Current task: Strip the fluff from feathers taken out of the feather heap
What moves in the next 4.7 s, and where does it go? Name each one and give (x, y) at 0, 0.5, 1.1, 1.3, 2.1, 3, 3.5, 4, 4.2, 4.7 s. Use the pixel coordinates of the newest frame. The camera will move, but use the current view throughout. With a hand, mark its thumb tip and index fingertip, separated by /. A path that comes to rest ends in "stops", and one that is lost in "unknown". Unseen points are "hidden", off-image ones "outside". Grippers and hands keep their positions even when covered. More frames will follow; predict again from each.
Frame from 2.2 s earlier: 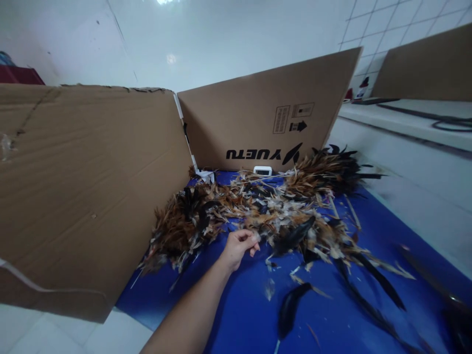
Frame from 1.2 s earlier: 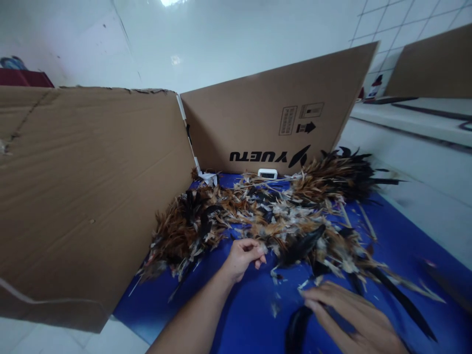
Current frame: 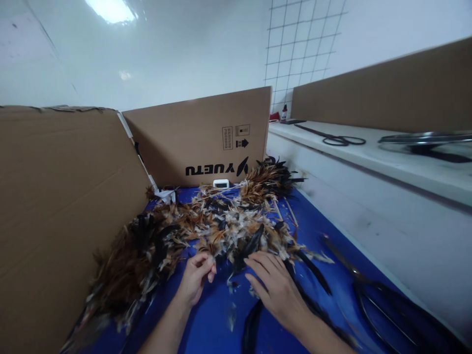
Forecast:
heap of loose mixed feathers: (232, 228) (230, 229) (227, 238) (227, 239) (228, 232) (230, 240) (233, 240) (231, 248) (229, 252) (230, 257)
right hand: (252, 273)/(245, 262) (228, 214)/(237, 203) (219, 233)/(214, 225) (221, 210)/(220, 204) (189, 225)/(191, 217) (172, 233)/(174, 225) (190, 224)/(195, 216) unknown

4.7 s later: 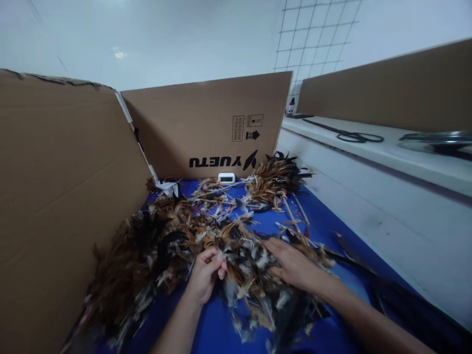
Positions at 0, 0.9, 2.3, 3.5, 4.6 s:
small bunch of brown and grey feathers: (222, 253) (214, 247) (211, 244) (207, 249) (256, 284)
heap of loose mixed feathers: (240, 254) (238, 248) (237, 245) (250, 259) (250, 259)
left hand: (225, 255)/(222, 264) (217, 251)/(215, 258) (214, 250)/(212, 254) (211, 257)/(209, 257) (260, 293)/(256, 293)
right hand: (273, 268)/(262, 249) (256, 228)/(258, 230) (238, 212)/(235, 216) (304, 256)/(302, 257) (268, 281)/(272, 292)

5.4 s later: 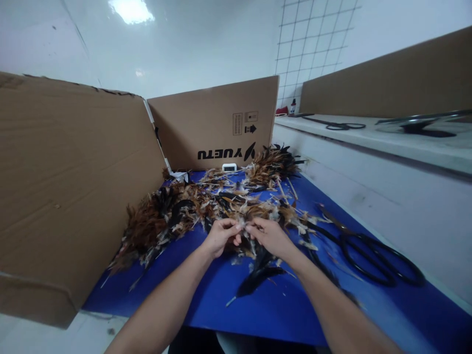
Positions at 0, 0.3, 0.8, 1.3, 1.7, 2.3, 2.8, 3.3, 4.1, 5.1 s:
small bunch of brown and grey feathers: (242, 223) (234, 217) (222, 207) (224, 210) (228, 210) (236, 215) (238, 217) (240, 218) (245, 219) (242, 225)
broad black feather: (253, 282) (253, 282) (247, 288) (232, 236) (240, 238) hidden hidden hidden hidden hidden
small fluffy grey-brown feather: hidden hidden hidden hidden (256, 216) (250, 217) (254, 218) (248, 221) hidden hidden
left hand: (244, 226)/(241, 231) (237, 220)/(233, 224) (223, 209)/(220, 212) (227, 212)/(224, 215) (230, 214)/(226, 219) (238, 220)/(232, 225) (241, 222)/(235, 227) (239, 222)/(235, 227) (244, 226)/(239, 230) (240, 227)/(240, 233)
right hand: (247, 227)/(249, 233) (250, 226)/(249, 230) (255, 283)/(258, 282) (245, 231)/(244, 234) (262, 212)/(263, 218) (260, 214)/(261, 221) (262, 212)/(262, 216) (252, 221)/(254, 226) (255, 219)/(255, 222) (249, 232)/(247, 237)

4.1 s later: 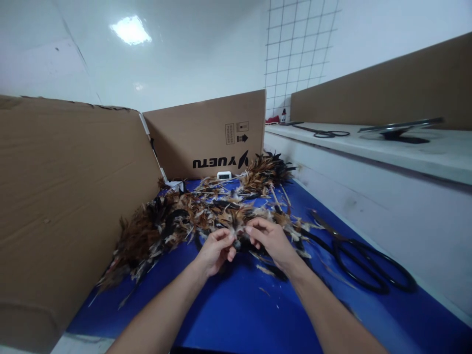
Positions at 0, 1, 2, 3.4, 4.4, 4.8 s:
small bunch of brown and grey feathers: (236, 228) (234, 234) (240, 240) (237, 230) (240, 236) (238, 234)
left hand: (235, 235)/(231, 239) (232, 236)/(233, 242) (241, 248)/(244, 257) (235, 232)/(236, 239) stops
right hand: (246, 228)/(246, 230) (240, 241)/(239, 246) (241, 239)/(241, 241) (245, 232)/(249, 236) (240, 240)/(246, 243) (240, 238)/(244, 243)

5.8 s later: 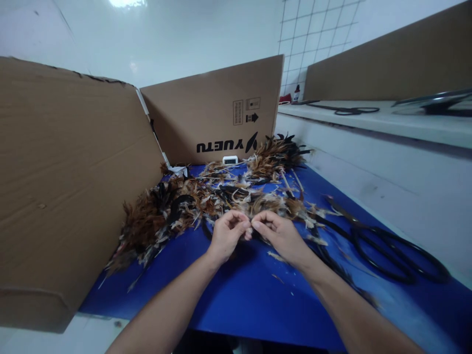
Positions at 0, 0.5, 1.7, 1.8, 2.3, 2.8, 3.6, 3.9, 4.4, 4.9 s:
small bunch of brown and grey feathers: (250, 219) (250, 217) (250, 228) (250, 228) (253, 228) (254, 228) (253, 227) (252, 225) (250, 227) (249, 229)
left hand: (251, 223)/(245, 222) (254, 225)/(245, 223) (256, 237)/(249, 223) (256, 237)/(249, 224) (256, 231)/(252, 227) (256, 231)/(252, 226) (256, 229)/(250, 228) (256, 227)/(250, 228) (253, 226)/(247, 227) (253, 229)/(246, 227)
right hand: (254, 223)/(254, 227) (254, 223)/(255, 227) (251, 235)/(252, 232) (251, 234)/(254, 234) (253, 228)/(256, 233) (253, 227)/(256, 234) (254, 226)/(256, 234) (254, 223)/(256, 232) (255, 226)/(253, 232) (255, 234)/(248, 233)

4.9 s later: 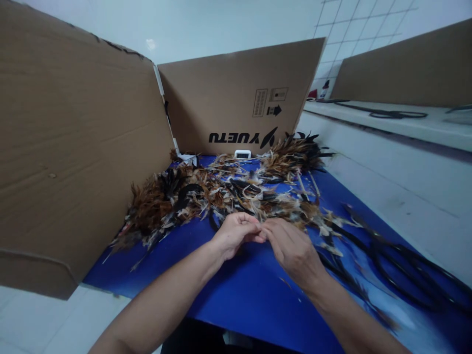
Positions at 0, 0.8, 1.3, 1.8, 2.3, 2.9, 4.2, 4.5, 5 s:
right hand: (268, 233)/(259, 231) (271, 227)/(270, 217) (269, 226)/(273, 216) (270, 227)/(270, 218) (269, 228)/(268, 220) (265, 227)/(271, 219) (267, 225)/(266, 225) stops

